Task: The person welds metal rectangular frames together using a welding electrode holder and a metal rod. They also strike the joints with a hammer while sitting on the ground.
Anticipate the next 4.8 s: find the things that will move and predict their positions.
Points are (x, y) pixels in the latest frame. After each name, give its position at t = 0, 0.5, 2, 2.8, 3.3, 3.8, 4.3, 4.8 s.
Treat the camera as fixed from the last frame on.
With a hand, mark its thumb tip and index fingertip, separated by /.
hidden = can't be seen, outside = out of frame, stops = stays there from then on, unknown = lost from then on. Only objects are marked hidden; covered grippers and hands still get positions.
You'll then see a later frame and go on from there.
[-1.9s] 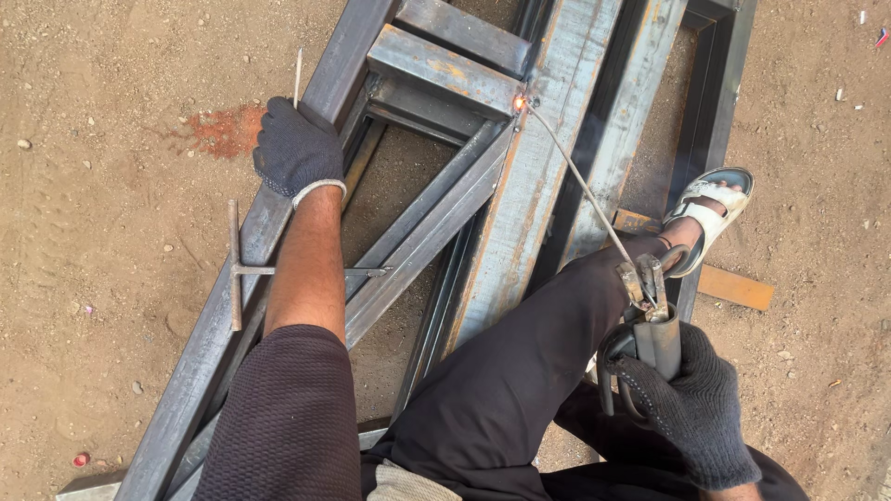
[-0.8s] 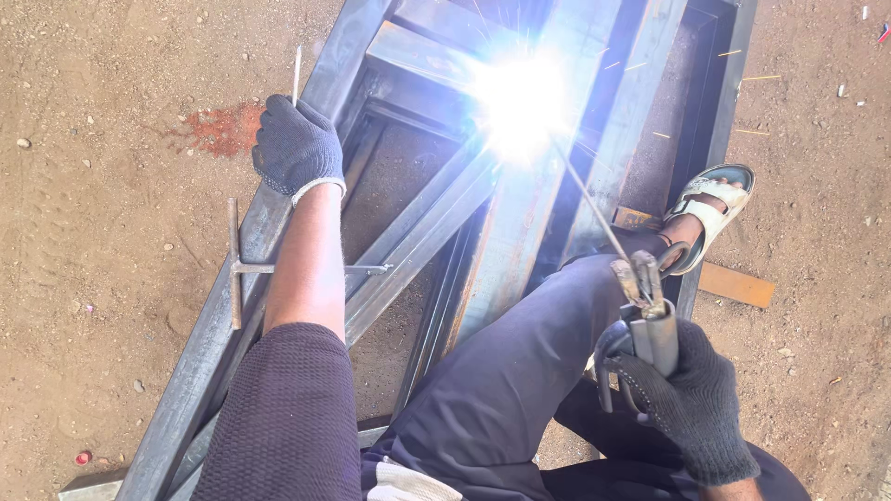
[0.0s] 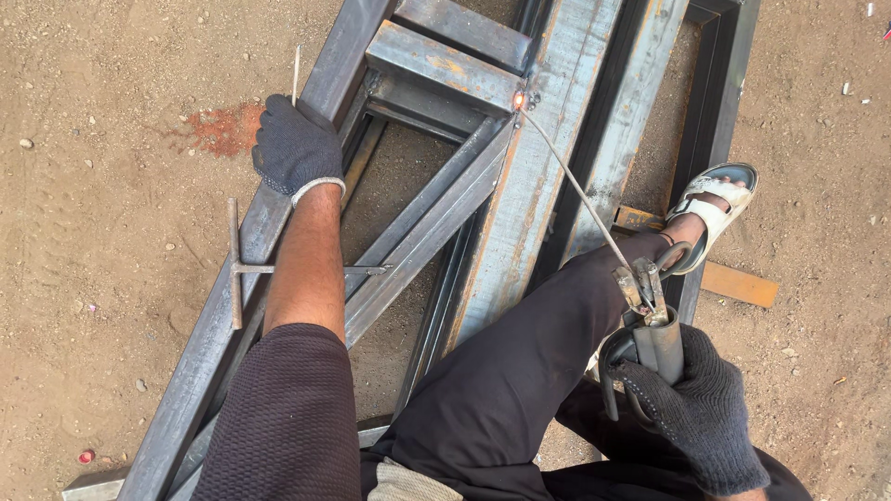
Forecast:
welding electrode holder with electrode: (656, 333) (653, 333) (660, 303) (851, 372) (846, 370) (776, 386) (814, 379) (827, 335)
T-shaped metal chipping hammer: (269, 269) (269, 269) (269, 269) (269, 269) (269, 269) (269, 269) (269, 269) (267, 207)
thin spare welding rod: (295, 78) (296, 74) (298, 71) (260, 294) (255, 307) (224, 347) (198, 453) (222, 412)
left hand: (301, 101)/(289, 113) (298, 99)/(288, 108) (307, 93)/(298, 109) (307, 210)/(327, 215) (300, 221)/(319, 227) (275, 268)/(279, 271) (301, 282)/(282, 266) (324, 173)/(326, 191)
right hand: (623, 367)/(657, 340) (619, 367)/(654, 339) (623, 335)/(660, 310) (784, 367)/(803, 347) (781, 366)/(796, 347) (739, 356)/(749, 339) (758, 365)/(765, 350) (771, 343)/(775, 335)

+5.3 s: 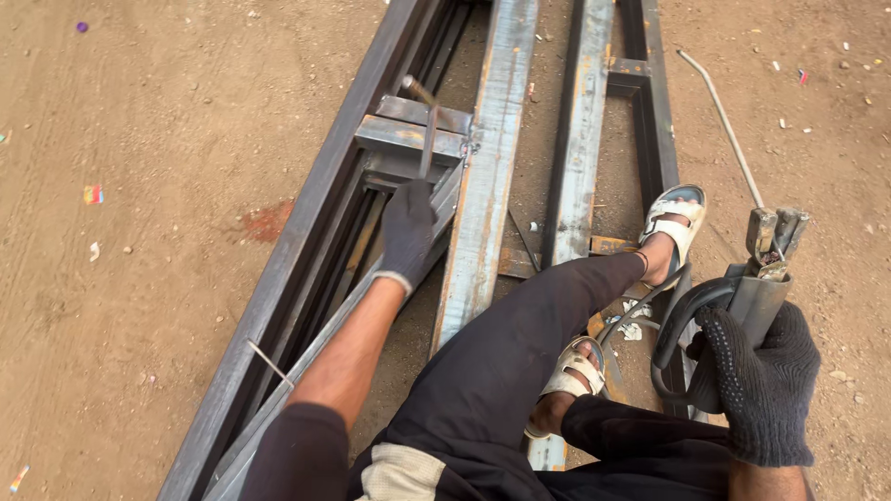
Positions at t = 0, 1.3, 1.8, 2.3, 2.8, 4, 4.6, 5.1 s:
welding electrode holder with electrode: (760, 289) (779, 288) (776, 288) (771, 285) (765, 290) (791, 293) (777, 320) (772, 300)
T-shaped metal chipping hammer: (429, 136) (461, 141) (460, 135) (460, 118) (445, 118) (401, 206) (353, 246) (339, 253)
left hand: (423, 184)/(433, 197) (435, 175)/(431, 186) (436, 159)/(432, 175) (436, 153)/(436, 176) (426, 160)/(424, 175) (407, 242)/(409, 252) (384, 255)/(387, 262) (361, 290)/(361, 287)
right hand: (712, 311)/(733, 308) (728, 299)/(745, 294) (731, 298)/(743, 297) (721, 298)/(737, 291) (718, 301)/(735, 302) (743, 299)/(753, 308) (731, 303)/(742, 310) (733, 305)/(745, 314)

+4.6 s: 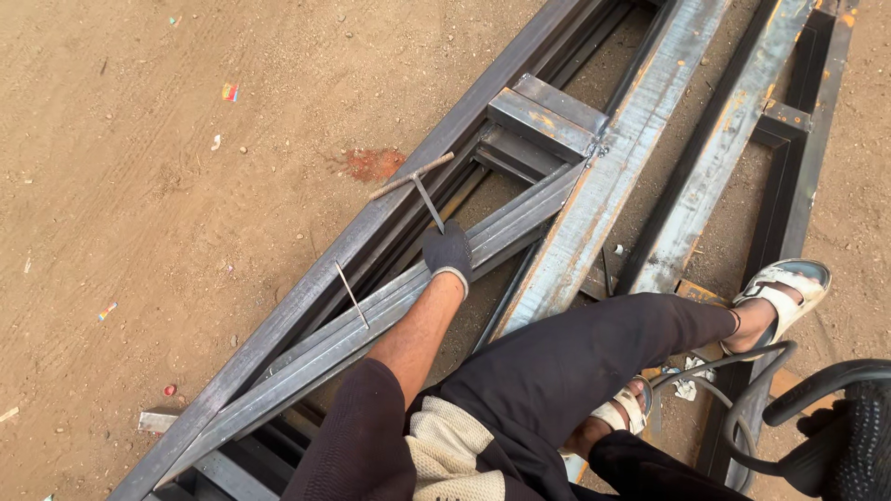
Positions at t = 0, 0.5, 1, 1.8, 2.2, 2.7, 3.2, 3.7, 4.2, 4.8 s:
welding electrode holder with electrode: (860, 411) (862, 389) (865, 388) (870, 360) (682, 298) (658, 304) (673, 306) (658, 304) stops
thin spare welding rod: (352, 295) (352, 295) (331, 274) (402, 193) (429, 169) (424, 180) stops
left hand: (452, 219)/(451, 228) (424, 247)/(423, 244) (367, 277)/(325, 278) (416, 205)/(417, 218) (432, 201)/(431, 222) (426, 218)/(419, 237) (429, 217)/(419, 234) stops
right hand: (814, 378)/(820, 388) (816, 381)/(822, 393) (818, 374)/(826, 387) (804, 364)/(816, 369) (655, 322)/(674, 316) (630, 321)/(652, 319) (644, 325)/(666, 324) (629, 324)/(652, 322) stops

